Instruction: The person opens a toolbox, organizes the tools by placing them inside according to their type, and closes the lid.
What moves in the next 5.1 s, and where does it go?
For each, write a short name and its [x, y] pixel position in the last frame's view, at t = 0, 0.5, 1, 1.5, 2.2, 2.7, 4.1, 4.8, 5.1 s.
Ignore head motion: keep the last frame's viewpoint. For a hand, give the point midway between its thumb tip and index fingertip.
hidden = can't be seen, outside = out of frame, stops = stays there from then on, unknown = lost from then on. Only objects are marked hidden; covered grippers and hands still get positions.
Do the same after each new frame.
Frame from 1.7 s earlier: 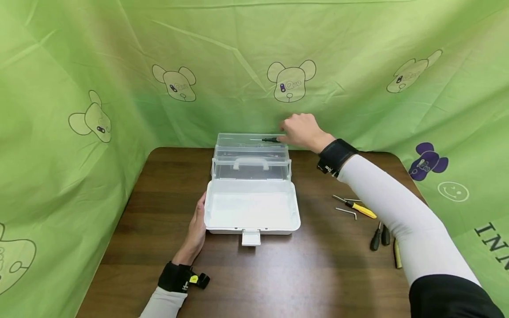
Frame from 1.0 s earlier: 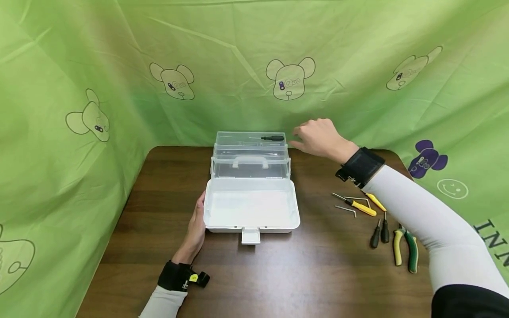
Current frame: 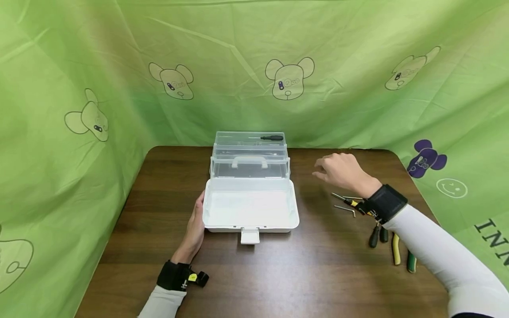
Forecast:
small silver hex key: [346, 209] [346, 209] [346, 209] [346, 209] [346, 209] [346, 209] [335, 209] [333, 196] [327, 190]
right hand: [322, 171] [335, 184] [340, 197] [344, 208] [347, 210] [348, 209] [347, 212] [347, 198] [340, 191]

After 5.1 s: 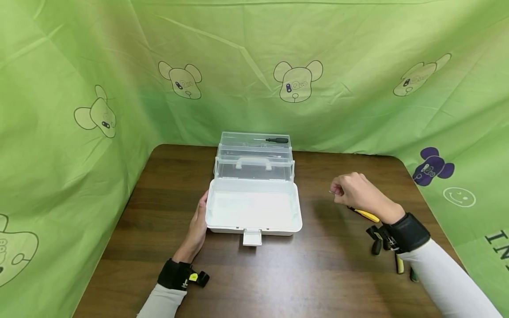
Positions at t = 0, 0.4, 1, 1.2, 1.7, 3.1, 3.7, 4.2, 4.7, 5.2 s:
small silver hex key: [335, 193] [325, 180] [313, 159] [309, 152] [294, 146] [273, 155] stops
right hand: [346, 195] [335, 182] [320, 160] [315, 153] [301, 145] [283, 155] [282, 157] [283, 151] [298, 155] [322, 165]

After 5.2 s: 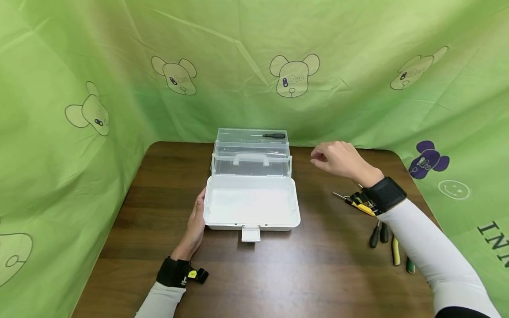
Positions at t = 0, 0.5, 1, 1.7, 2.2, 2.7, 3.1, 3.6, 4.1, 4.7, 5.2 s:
yellow-handled screwdriver: [355, 205] [355, 205] [355, 205] [355, 205] [355, 203] [354, 202] [355, 204] [354, 204] [351, 203] [344, 194] [335, 188]
right hand: [319, 160] [338, 174] [350, 187] [363, 206] [363, 208] [366, 207] [365, 208] [364, 207] [358, 206] [352, 198] [340, 189]

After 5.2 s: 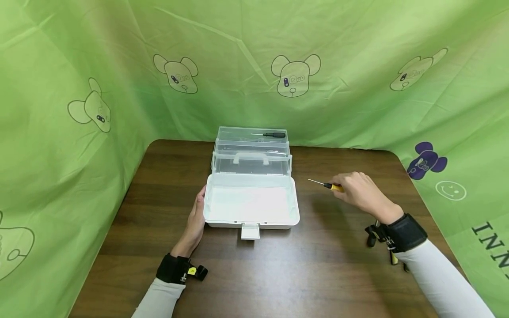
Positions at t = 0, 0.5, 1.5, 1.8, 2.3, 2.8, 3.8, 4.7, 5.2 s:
yellow-handled screwdriver: [334, 187] [321, 179] [282, 165] [272, 163] [265, 169] stops
right hand: [339, 189] [324, 180] [285, 165] [275, 165] [272, 170] [272, 173] [274, 173] [289, 173] [312, 174]

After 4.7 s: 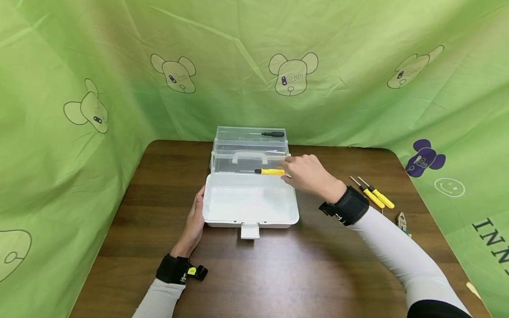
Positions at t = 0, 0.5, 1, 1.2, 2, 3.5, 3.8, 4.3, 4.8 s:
large silver hex key: [356, 196] [356, 196] [356, 196] [356, 196] [356, 196] [349, 196] [349, 196] [347, 195] [335, 186]
right hand: [288, 172] [311, 172] [335, 178] [342, 181] [358, 196] [359, 199] [358, 200] [357, 198] [342, 187]

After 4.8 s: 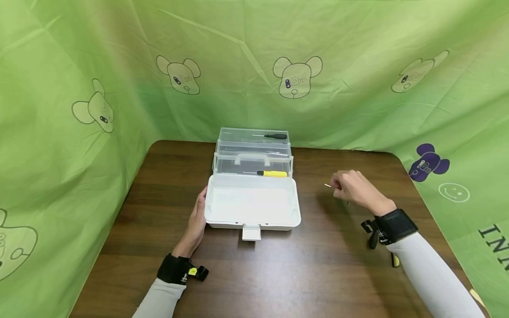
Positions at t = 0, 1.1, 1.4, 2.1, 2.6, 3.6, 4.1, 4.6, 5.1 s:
large silver hex key: [337, 189] [294, 163] [285, 155] [274, 143] [272, 146] [272, 150] stops
right hand: [344, 190] [305, 164] [297, 156] [285, 144] [281, 147] [282, 150] [284, 148] [298, 149] [318, 157]

